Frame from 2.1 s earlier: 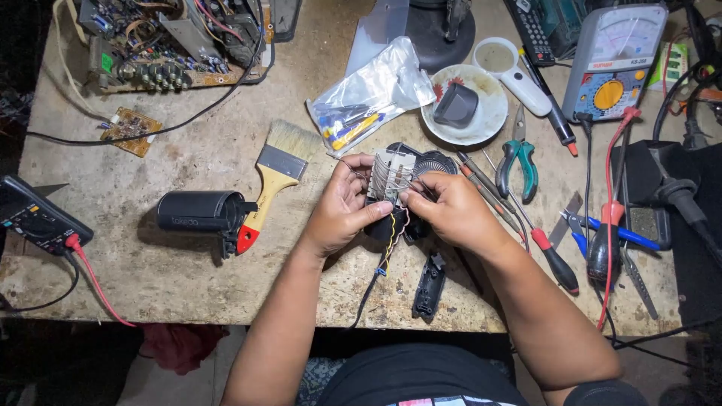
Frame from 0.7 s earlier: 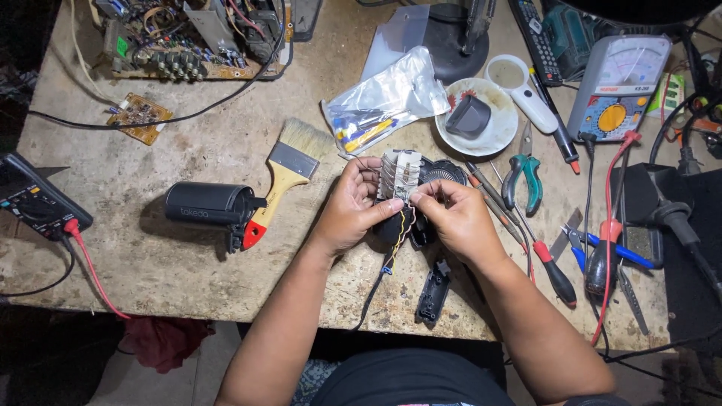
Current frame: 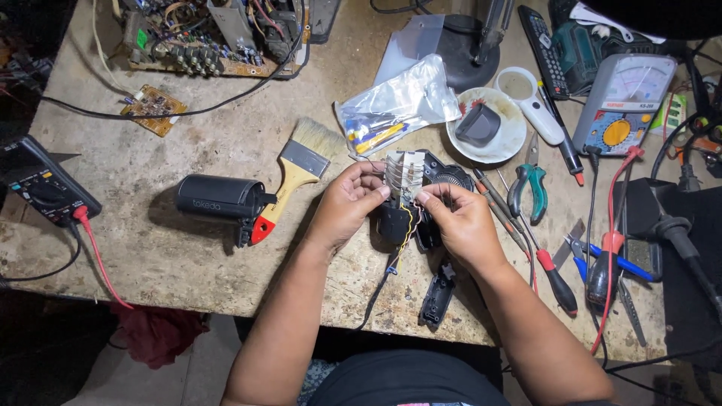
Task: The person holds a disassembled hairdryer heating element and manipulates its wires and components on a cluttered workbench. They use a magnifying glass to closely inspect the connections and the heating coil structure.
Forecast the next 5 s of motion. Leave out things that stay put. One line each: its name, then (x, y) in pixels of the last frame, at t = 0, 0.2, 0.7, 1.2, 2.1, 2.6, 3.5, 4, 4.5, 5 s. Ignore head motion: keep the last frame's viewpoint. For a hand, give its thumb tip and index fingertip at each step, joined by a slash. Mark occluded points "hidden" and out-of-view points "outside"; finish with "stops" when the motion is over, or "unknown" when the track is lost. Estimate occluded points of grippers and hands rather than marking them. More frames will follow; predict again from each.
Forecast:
hairdryer heating element with black motor housing and wires: (400, 194) (401, 194) (398, 194) (395, 197) (390, 195) (387, 196) (372, 201) (374, 196) (373, 196) (369, 203)
left hand: (389, 192)/(384, 167) (388, 187)/(384, 169) (384, 189)/(384, 173) (382, 190)/(379, 177) (395, 182)/(359, 146) (403, 179)/(376, 156) (384, 179)/(356, 166) (394, 180)/(363, 163) (387, 181)/(359, 167) (381, 187)/(348, 173)
right hand: (421, 191)/(419, 188) (419, 191)/(417, 189) (415, 193)/(414, 193) (414, 195)/(413, 197) (405, 194)/(402, 187) (400, 200)/(397, 195) (398, 200)/(396, 201) (402, 203)/(399, 200) (402, 206)/(394, 199) (393, 203)/(388, 197)

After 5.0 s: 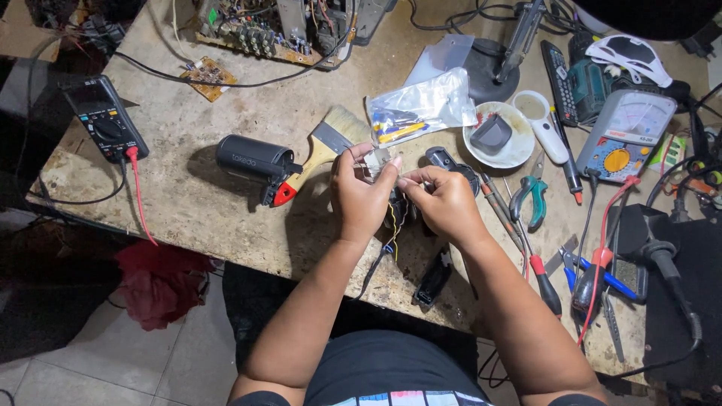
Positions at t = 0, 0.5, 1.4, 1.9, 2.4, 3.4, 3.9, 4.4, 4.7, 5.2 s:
hairdryer heating element with black motor housing and wires: (385, 178) (387, 180) (395, 182) (404, 179) (406, 178) (377, 178) (376, 175) (371, 174) (378, 173) (377, 172)
left hand: (398, 163)/(371, 148) (403, 167)/(377, 150) (419, 220)/(382, 167) (418, 217)/(387, 164) (418, 208)/(390, 161) (353, 188)/(373, 174) (356, 186)/(371, 168) (345, 193)/(351, 180) (368, 190)/(367, 177) (376, 197)/(358, 171)
right hand: (406, 182)/(402, 177) (407, 188)/(407, 186) (413, 182)/(410, 183) (425, 178)/(419, 176) (425, 179)/(419, 175) (485, 172)/(483, 145) (474, 185)/(477, 158) (472, 188)/(486, 155) (400, 221)/(401, 214) (379, 224)/(380, 223)

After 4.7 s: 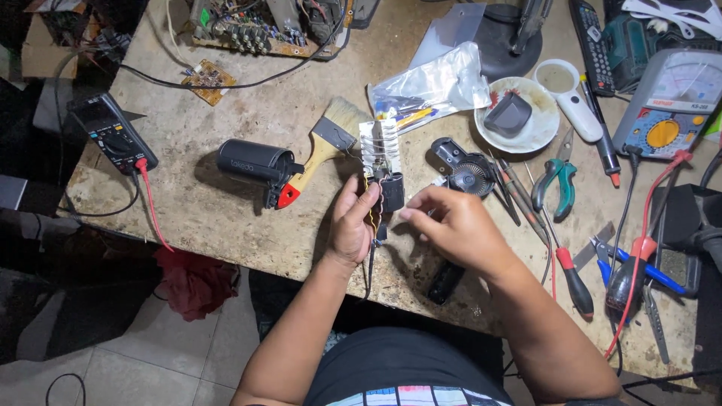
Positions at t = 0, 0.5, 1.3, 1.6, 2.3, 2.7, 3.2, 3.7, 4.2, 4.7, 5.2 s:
hairdryer heating element with black motor housing and wires: (381, 168) (379, 167) (370, 164) (368, 164) (396, 184) (387, 184) (390, 189) (391, 191) stops
left hand: (370, 188)/(370, 173) (380, 194)/(360, 168) (379, 188)/(348, 160) (365, 190)/(344, 167) (367, 188)/(386, 170) (362, 189)/(384, 184) (358, 193)/(399, 198) (361, 193)/(401, 199) (370, 201)/(403, 206) (353, 195)/(356, 185) (383, 191)/(375, 180)
right hand: (404, 220)/(405, 212) (383, 223)/(384, 222) (394, 218)/(388, 227) (399, 223)/(399, 226) (415, 202)/(429, 166) (394, 227)/(396, 190) (414, 194)/(407, 190) (411, 198)/(407, 198) (414, 200)/(409, 196) (418, 188)/(415, 189) (416, 188)/(412, 190)

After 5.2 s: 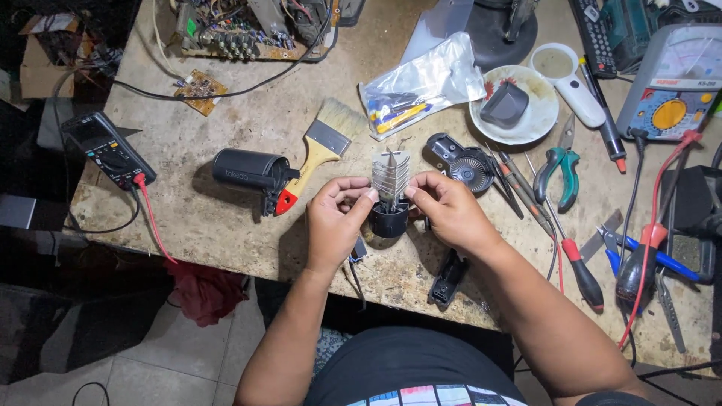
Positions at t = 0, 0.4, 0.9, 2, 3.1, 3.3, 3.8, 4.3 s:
left hand: (377, 193)/(368, 182) (378, 191)/(367, 180) (373, 178)/(367, 166) (373, 191)/(356, 170) (375, 184)/(369, 178) (370, 183)/(367, 176) (387, 193)/(390, 191) (389, 193)/(394, 195)
right hand: (411, 188)/(407, 189) (412, 186)/(410, 187) (412, 185)/(411, 185) (411, 186)/(408, 186) (407, 191)/(407, 191) (406, 199)/(405, 199) (442, 199)/(436, 190) (444, 195)/(437, 192)

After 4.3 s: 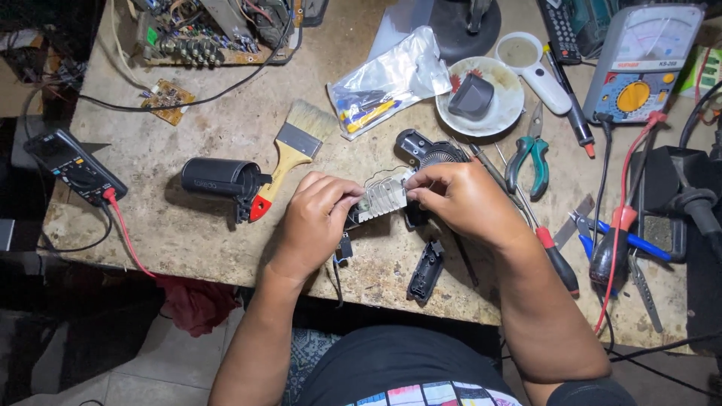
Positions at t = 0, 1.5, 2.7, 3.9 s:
hairdryer heating element with black motor housing and wires: (371, 201) (351, 207) (347, 217) (351, 213)
left hand: (357, 195)/(362, 196) (348, 233)/(328, 191) (329, 241)/(316, 247) (345, 206)/(350, 201)
right hand: (414, 193)/(407, 190) (396, 192)/(386, 181) (391, 197)/(384, 203) (383, 192)/(375, 186)

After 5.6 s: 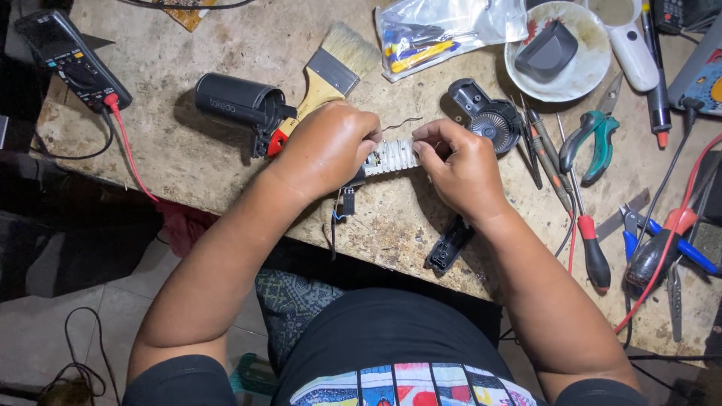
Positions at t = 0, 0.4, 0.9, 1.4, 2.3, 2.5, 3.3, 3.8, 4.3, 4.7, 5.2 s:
right hand: (420, 144)/(415, 134) (420, 142)/(413, 134) (418, 144)/(411, 135) (416, 146)/(409, 138) (419, 147)/(414, 137) (419, 146)/(414, 134) (417, 148)/(415, 135) (418, 147)/(416, 135) (388, 182)/(385, 180) (393, 180)/(387, 182) (392, 177)/(391, 169)

